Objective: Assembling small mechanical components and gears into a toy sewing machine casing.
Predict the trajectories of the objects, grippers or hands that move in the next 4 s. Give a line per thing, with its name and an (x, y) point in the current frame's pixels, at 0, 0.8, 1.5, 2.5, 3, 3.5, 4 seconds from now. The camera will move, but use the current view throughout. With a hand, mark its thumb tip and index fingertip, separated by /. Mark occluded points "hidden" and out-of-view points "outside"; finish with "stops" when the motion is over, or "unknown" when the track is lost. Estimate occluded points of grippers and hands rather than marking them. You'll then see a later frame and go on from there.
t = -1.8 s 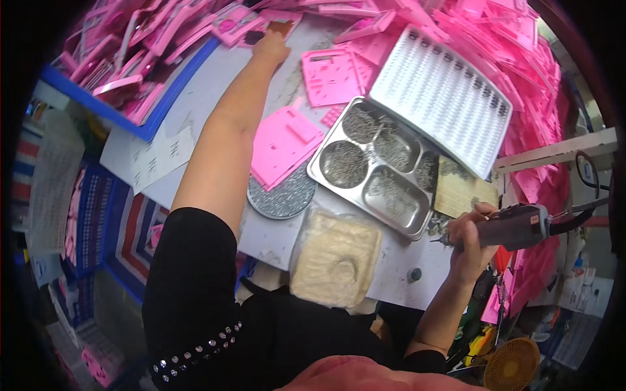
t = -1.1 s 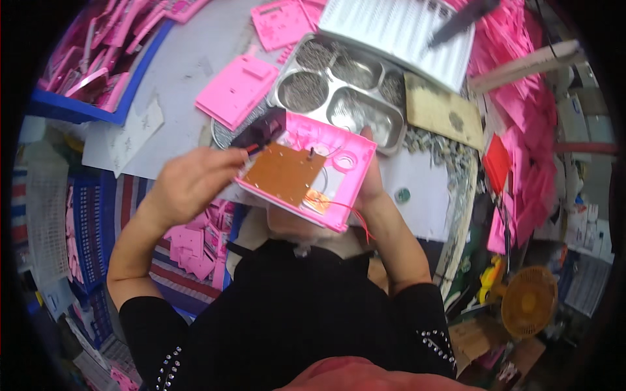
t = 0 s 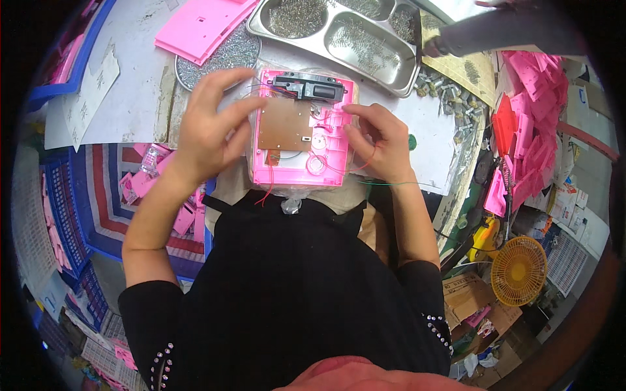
left hand: (247, 113)/(256, 98) (313, 120)/(313, 113) (308, 117)/(306, 115) (321, 125)/(312, 118) (297, 115)/(298, 105) (299, 134)/(301, 120) (306, 140)/(312, 118)
right hand: (346, 128)/(347, 114) (335, 116)/(340, 114) (327, 116)/(334, 112) (338, 123)/(340, 115) (321, 121)/(324, 115) (340, 137)/(326, 118) (336, 123)/(338, 116)

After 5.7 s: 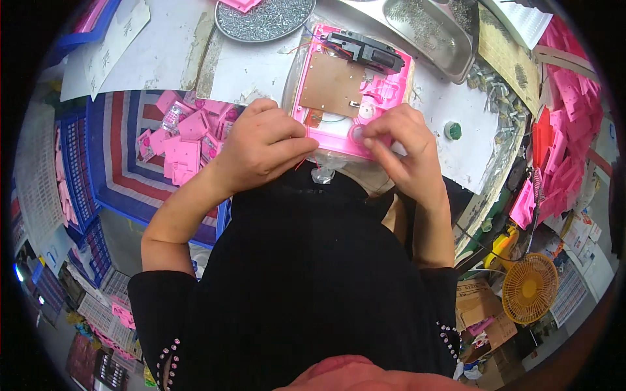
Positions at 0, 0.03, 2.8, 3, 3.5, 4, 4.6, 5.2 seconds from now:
pink casing with black mechanism: (350, 93) (351, 93) (350, 95) (355, 96) (352, 94) (353, 93) (349, 93) (368, 93)
left hand: (301, 152)/(313, 144) (303, 152)/(311, 144) (260, 110)/(272, 101) (269, 121)/(278, 110) (361, 164)/(359, 158) (359, 173)/(350, 155) (297, 121)/(274, 135) (304, 132)/(282, 145)
right hand: (370, 143)/(369, 134) (372, 142)/(372, 134) (404, 123)/(395, 115) (419, 119)/(402, 110) (413, 119)/(397, 111) (414, 118)/(399, 110) (378, 138)/(394, 130) (401, 141)/(419, 122)

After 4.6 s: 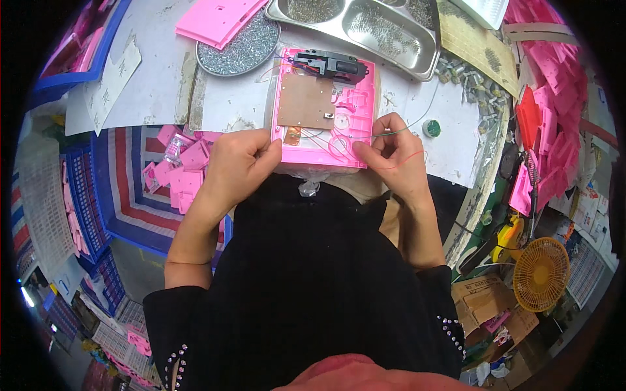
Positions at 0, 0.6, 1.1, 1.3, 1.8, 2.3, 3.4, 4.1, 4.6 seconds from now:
pink casing with black mechanism: (323, 109) (336, 106) (379, 127) (477, 182) (486, 335) hidden hidden hidden hidden
pink casing with light grey mechanism: hidden hidden hidden hidden hidden hidden hidden (285, 24) (343, 99)
left hand: (278, 142)/(260, 157) (284, 151)/(266, 165) (316, 165)/(292, 173) (336, 174)/(331, 172) (380, 194)/(369, 194) (271, 60)/(266, 51) unknown
right hand: (357, 147)/(372, 137) (375, 146)/(391, 125) (412, 169)/(436, 130) (486, 234)/(512, 207) (474, 345)/(483, 351) (502, 329)/(504, 326) (488, 193)/(490, 174) (399, 36)/(319, 39) (372, 137)/(345, 104)

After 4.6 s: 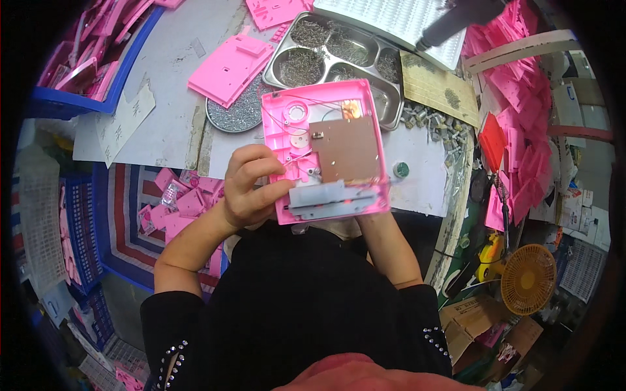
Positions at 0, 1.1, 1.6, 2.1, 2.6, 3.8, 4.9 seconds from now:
pink casing with light grey mechanism: (326, 152) (309, 154) (310, 162) (311, 160) (313, 156) (312, 163) (311, 162)
left hand: (283, 190)/(291, 179) (282, 207)/(276, 200) (279, 210)/(280, 198) (302, 216)/(310, 206) (278, 232)/(272, 227) (277, 214)/(277, 206) (309, 165)/(317, 151)
right hand: (350, 181)/(328, 156) (342, 154)/(357, 143) (339, 197)/(354, 172) (320, 215)/(318, 188) (290, 212)/(287, 196) (337, 158)/(339, 152) (327, 160)/(331, 158)

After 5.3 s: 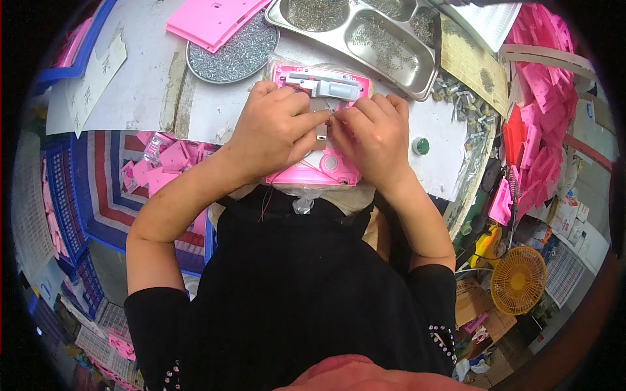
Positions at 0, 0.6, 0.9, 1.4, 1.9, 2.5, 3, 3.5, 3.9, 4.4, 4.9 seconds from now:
left hand: (309, 132)/(324, 117) (313, 136)/(325, 123) (302, 139)/(318, 127) (298, 144)/(313, 131) (288, 145)/(305, 132) (284, 143)/(299, 131) (287, 141)/(304, 129) (319, 130)/(329, 114) (318, 129)/(330, 112) (318, 137)/(335, 112) (315, 130)/(331, 113)
right hand: (336, 122)/(344, 119) (339, 116)/(348, 123) (339, 117)/(348, 123) (342, 120)/(349, 121) (342, 115)/(350, 120) (341, 127)/(341, 111) (341, 133)/(336, 119) (341, 136)/(343, 126) (338, 139)/(340, 125) (340, 132)/(345, 125) (338, 131)/(348, 132)

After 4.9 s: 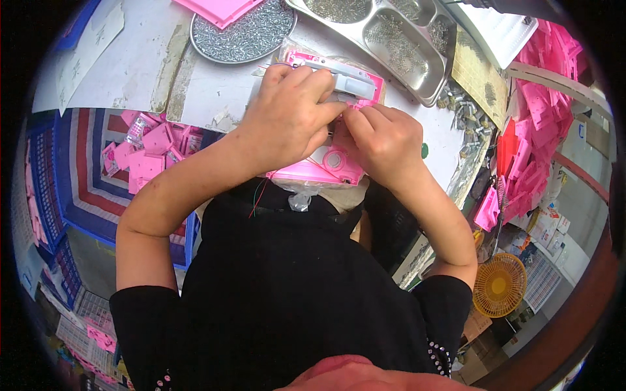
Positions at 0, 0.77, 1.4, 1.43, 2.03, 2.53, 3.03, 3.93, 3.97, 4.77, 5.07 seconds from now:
left hand: (321, 124)/(339, 107) (321, 130)/(341, 107) (322, 131)/(343, 108) (322, 131)/(343, 107) (320, 136)/(331, 120) (259, 136)/(275, 122) (260, 171)/(270, 158) (267, 184)/(274, 153) (273, 187)/(284, 153) (297, 202)/(320, 165) (305, 210)/(333, 178)
right hand: (344, 128)/(354, 130) (344, 135)/(341, 117) (356, 133)/(348, 115) (357, 132)/(349, 115) (350, 131)/(342, 114) (411, 163)/(408, 145) (351, 192)/(344, 180) (387, 168)/(384, 154) (389, 168)/(386, 154) (451, 141)/(451, 131) (431, 154)/(431, 145)

